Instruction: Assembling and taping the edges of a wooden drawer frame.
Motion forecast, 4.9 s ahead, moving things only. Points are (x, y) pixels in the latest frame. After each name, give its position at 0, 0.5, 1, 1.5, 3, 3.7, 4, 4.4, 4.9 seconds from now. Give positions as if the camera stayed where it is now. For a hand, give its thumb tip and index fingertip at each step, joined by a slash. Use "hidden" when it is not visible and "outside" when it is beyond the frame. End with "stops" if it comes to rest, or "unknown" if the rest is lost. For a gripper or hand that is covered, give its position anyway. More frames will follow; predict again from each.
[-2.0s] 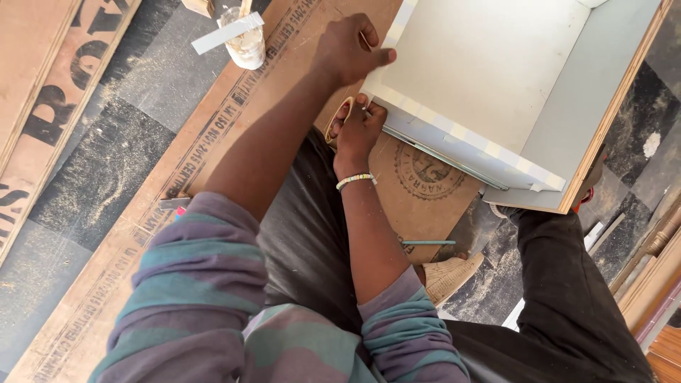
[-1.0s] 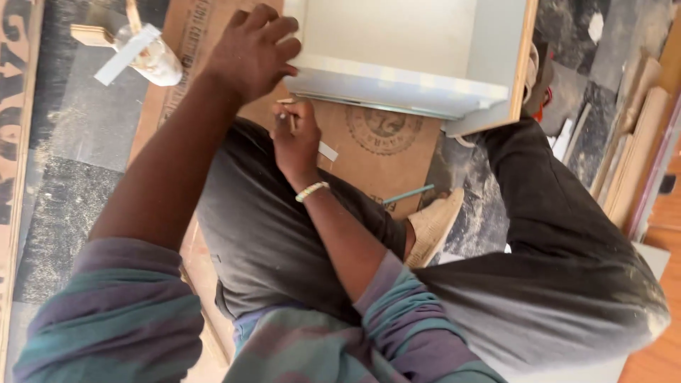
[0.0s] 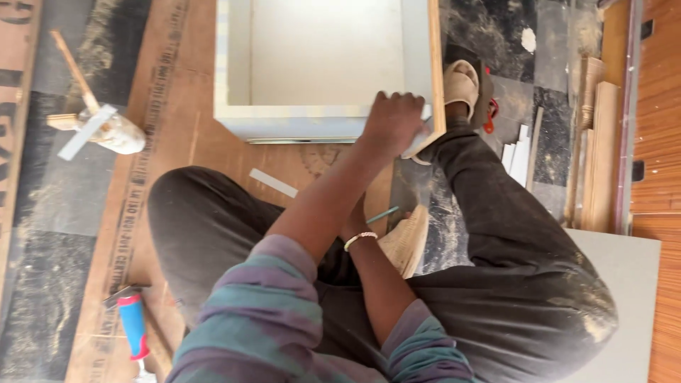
roll of masking tape: (332, 174) (325, 170) (347, 161) stops
thin teal stick tool: (382, 215) (382, 215) (382, 215) (382, 215) (382, 215) (382, 215) (382, 215) (392, 209) (375, 188)
small white edge-banding offcut: hidden hidden hidden hidden (414, 84) (415, 83) (431, 123) stops
left hand: (423, 134)/(410, 112) (419, 131)/(414, 105) (411, 137)/(412, 114) (408, 146)/(400, 120) (396, 117)/(382, 90) (383, 113)/(383, 82) (381, 110)/(386, 76) (381, 115)/(387, 78) (342, 163)/(340, 141)
right hand: (319, 189)/(324, 179) (301, 171)/(303, 156) (394, 188)/(381, 171) (409, 103)/(403, 105) (400, 79)/(391, 79) (398, 74)/(393, 75) (412, 151)/(408, 144) (401, 211)/(395, 201) (381, 196)/(377, 184)

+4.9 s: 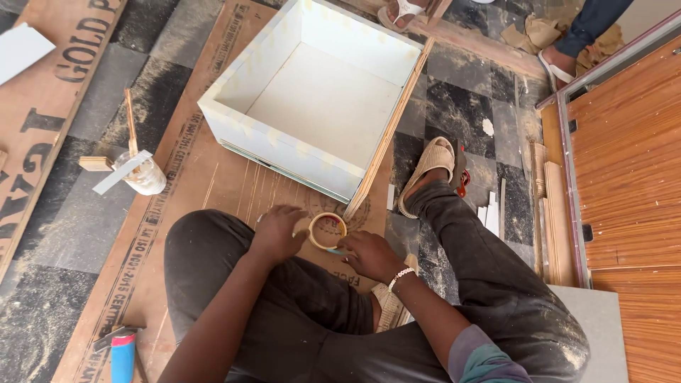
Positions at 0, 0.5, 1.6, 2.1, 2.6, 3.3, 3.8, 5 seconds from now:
white wooden drawer with plywood front: (317, 101) (317, 101) (351, 100) (389, 106) (359, 150) (339, 130) (307, 173) (380, 188)
thin teal stick tool: (340, 251) (400, 202) (400, 202) (400, 202) (400, 202) hidden hidden hidden
left hand: (309, 227)/(308, 206) (169, 265)/(169, 264) unknown
right hand: (346, 259)/(341, 247) (460, 220)/(455, 202) (441, 122)/(407, 89) (430, 128)/(424, 130) (467, 116)/(465, 102) (458, 153)/(459, 138) (427, 95)/(417, 71) (406, 159)/(402, 158)

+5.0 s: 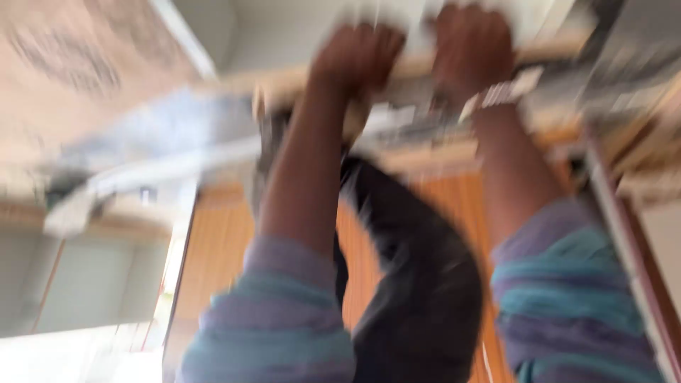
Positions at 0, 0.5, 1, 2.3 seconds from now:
white wooden drawer with plywood front: (372, 32) (347, 22) hidden (492, 175)
left hand: (384, 56)/(390, 37) (366, 19)/(366, 9) (353, 37)/(342, 14) (487, 244)/(474, 193)
right hand: (438, 47)/(436, 38) (423, 32)/(411, 11) unknown

